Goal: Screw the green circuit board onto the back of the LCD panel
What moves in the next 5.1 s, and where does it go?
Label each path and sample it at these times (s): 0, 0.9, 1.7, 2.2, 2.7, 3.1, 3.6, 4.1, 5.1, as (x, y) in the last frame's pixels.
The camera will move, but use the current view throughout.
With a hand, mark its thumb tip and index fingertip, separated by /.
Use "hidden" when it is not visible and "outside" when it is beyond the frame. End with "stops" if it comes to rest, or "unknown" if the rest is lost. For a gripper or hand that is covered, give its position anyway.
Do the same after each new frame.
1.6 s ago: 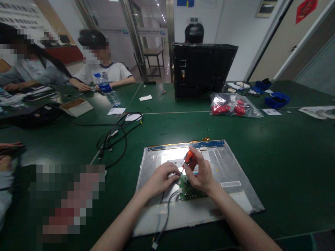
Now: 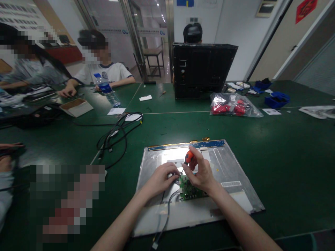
orange-handled screwdriver: (187, 159) (189, 159) (188, 160) (188, 158) (187, 159) (186, 159) (187, 159) (188, 166) (189, 162)
right hand: (185, 165)/(189, 146) (184, 165)/(188, 148) (185, 164)/(189, 148) (187, 164)/(188, 145) (185, 164)/(188, 147) (188, 164)/(188, 145) (186, 164)/(186, 154) (194, 171)/(187, 165) (186, 166)/(188, 161)

